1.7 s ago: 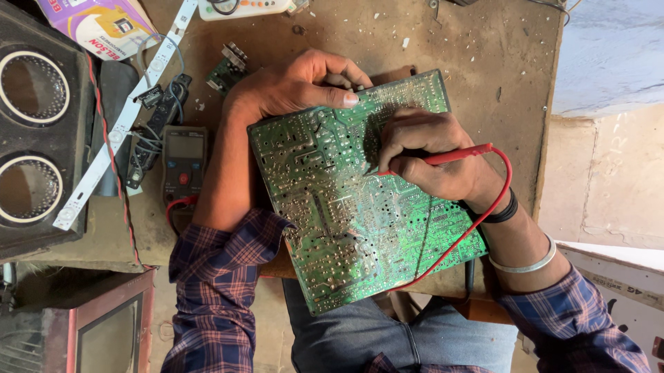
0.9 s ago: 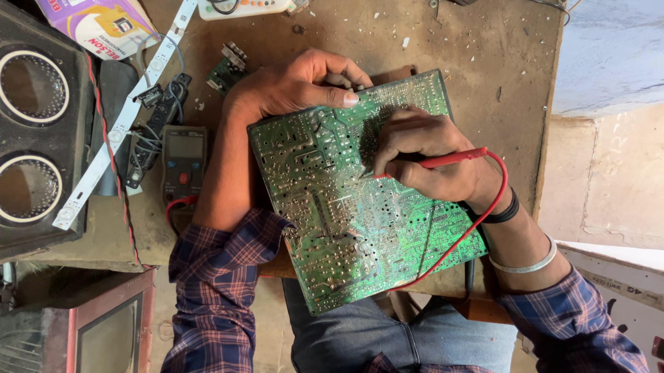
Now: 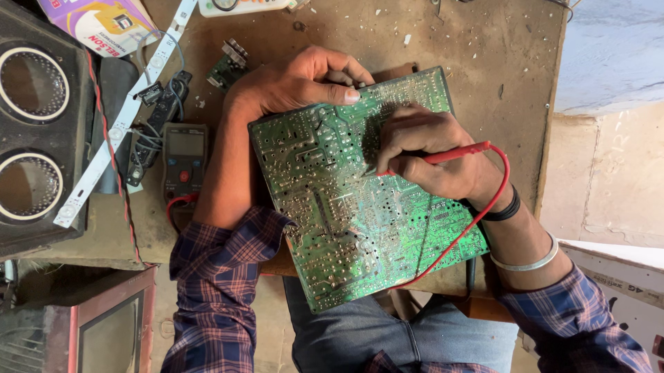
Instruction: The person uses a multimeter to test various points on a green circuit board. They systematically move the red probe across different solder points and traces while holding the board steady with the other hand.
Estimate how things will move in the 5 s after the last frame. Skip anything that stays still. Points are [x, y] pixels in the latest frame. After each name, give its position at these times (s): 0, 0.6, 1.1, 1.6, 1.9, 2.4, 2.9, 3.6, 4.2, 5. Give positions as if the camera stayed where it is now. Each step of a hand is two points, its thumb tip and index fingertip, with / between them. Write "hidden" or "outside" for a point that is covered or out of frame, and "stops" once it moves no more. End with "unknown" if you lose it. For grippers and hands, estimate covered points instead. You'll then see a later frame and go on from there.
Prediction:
red multimeter probe: [435, 159] [437, 153] [440, 148] [438, 152] [438, 153] [438, 156] [438, 158] [408, 182] [408, 176] [412, 173]
right hand: [398, 168]/[386, 170] [401, 161]/[387, 159] [405, 153]/[391, 154] [403, 159]/[387, 159] [402, 160]/[389, 160] [400, 163]/[390, 164] [398, 165]/[389, 167] [371, 199]/[363, 185] [375, 195]/[365, 179] [376, 187]/[368, 179]

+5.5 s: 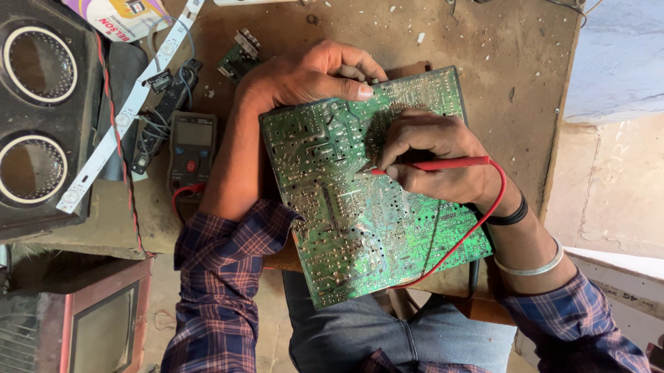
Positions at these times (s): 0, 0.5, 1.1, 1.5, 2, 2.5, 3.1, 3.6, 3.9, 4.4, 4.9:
right hand: [391, 177]/[388, 169] [393, 176]/[389, 171] [395, 177]/[388, 172] [397, 176]/[391, 172] [396, 174]/[390, 171] [392, 174]/[390, 168] [394, 172]/[391, 168] [399, 170]/[393, 168] stops

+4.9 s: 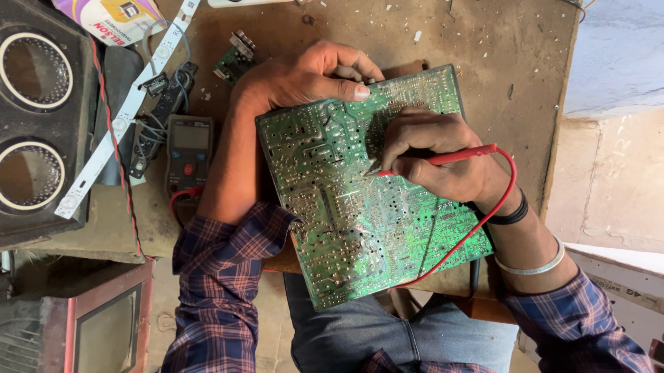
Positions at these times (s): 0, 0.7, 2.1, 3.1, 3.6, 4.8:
red multimeter probe: [438, 160] [438, 157] [424, 172] [431, 163] [431, 162] [435, 160]
right hand: [401, 168]/[392, 169] [401, 163]/[392, 162] [381, 186]/[372, 168] [385, 170]/[380, 164] [384, 168]/[378, 162] [389, 162]/[384, 161]

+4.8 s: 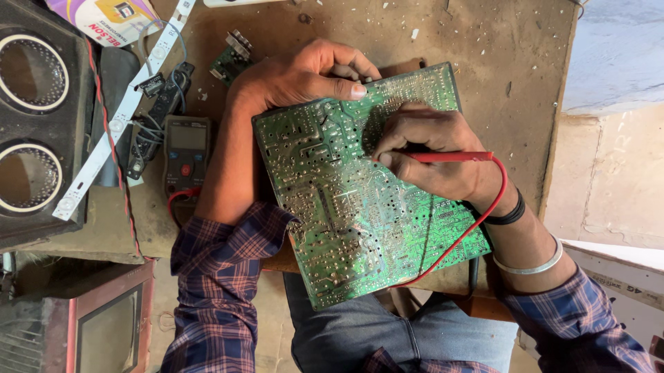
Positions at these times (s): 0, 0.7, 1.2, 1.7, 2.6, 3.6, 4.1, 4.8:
right hand: [387, 160]/[382, 159] [382, 162]/[381, 159] [396, 161]/[388, 159] [398, 158]/[390, 160] [400, 164]/[390, 164] [399, 166]/[392, 167] [400, 164]/[396, 169] [395, 172]/[390, 174]

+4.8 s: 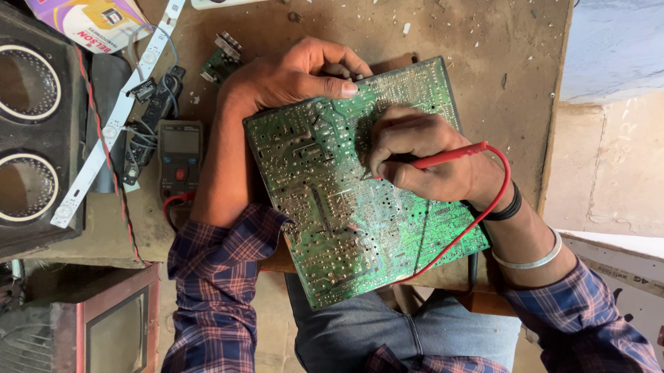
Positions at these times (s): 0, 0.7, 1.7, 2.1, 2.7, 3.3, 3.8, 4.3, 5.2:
green circuit board: [368, 184] [369, 183] [367, 184] [367, 185] [367, 183] [363, 182] [358, 183] [353, 160] [357, 167]
red multimeter probe: [432, 161] [433, 155] [427, 165] [428, 166] [432, 162] [385, 205] [339, 223] [345, 208] [407, 180]
left hand: [352, 96]/[368, 79] [351, 95]/[368, 79] [351, 97]/[368, 80] [350, 97]/[367, 80] [349, 95]/[366, 81] [345, 87]/[364, 77] [328, 59]/[352, 56] [277, 3]/[307, 18] [293, 18]/[312, 19]
right hand: [387, 170]/[382, 172] [389, 163]/[386, 168] [382, 174]/[377, 175] [384, 175]/[377, 177] [379, 172]/[378, 170] [354, 231]/[349, 211] [340, 281]/[307, 215] [337, 250]/[326, 189] [371, 189]/[361, 182]

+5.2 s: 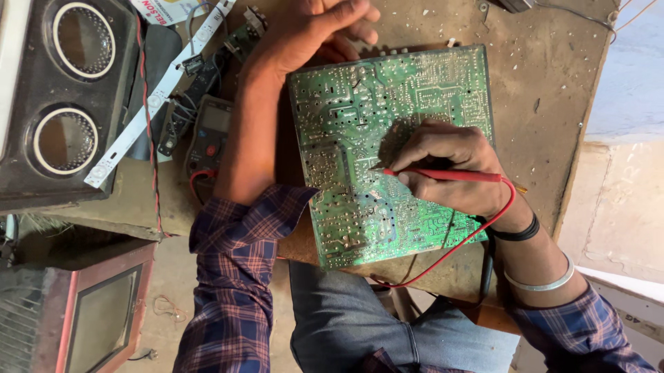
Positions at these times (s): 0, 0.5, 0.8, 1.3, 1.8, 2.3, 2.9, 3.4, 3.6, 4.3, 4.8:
left hand: [356, 3]/[368, 10] [375, 35]/[383, 33] [374, 32]/[382, 32] [372, 30]/[380, 34] [372, 31]/[379, 35] [371, 32]/[375, 38] [373, 36]/[373, 39] stops
right hand: [404, 180]/[396, 171] [411, 177]/[404, 170] [410, 180]/[403, 174] [409, 182]/[400, 176] [412, 172]/[407, 171] [414, 172]/[408, 172] [410, 174]/[406, 174] [407, 170]/[405, 170] stops

